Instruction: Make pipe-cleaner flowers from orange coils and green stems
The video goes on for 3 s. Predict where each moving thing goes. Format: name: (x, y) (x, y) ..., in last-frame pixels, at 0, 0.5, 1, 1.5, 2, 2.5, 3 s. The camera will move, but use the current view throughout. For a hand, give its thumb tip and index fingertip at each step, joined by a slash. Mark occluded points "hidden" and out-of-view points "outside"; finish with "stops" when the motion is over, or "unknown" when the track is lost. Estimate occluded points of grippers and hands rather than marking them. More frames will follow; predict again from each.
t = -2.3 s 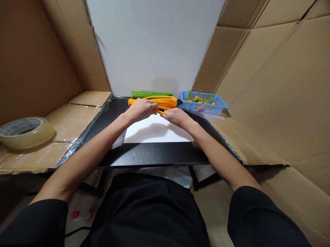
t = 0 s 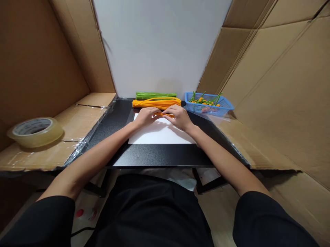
right hand: (163, 115)/(162, 113) (165, 112)/(164, 113) (165, 114)/(165, 116) (166, 114)/(163, 113) (167, 112)/(167, 115) (168, 114)/(168, 118) (165, 115)/(166, 115)

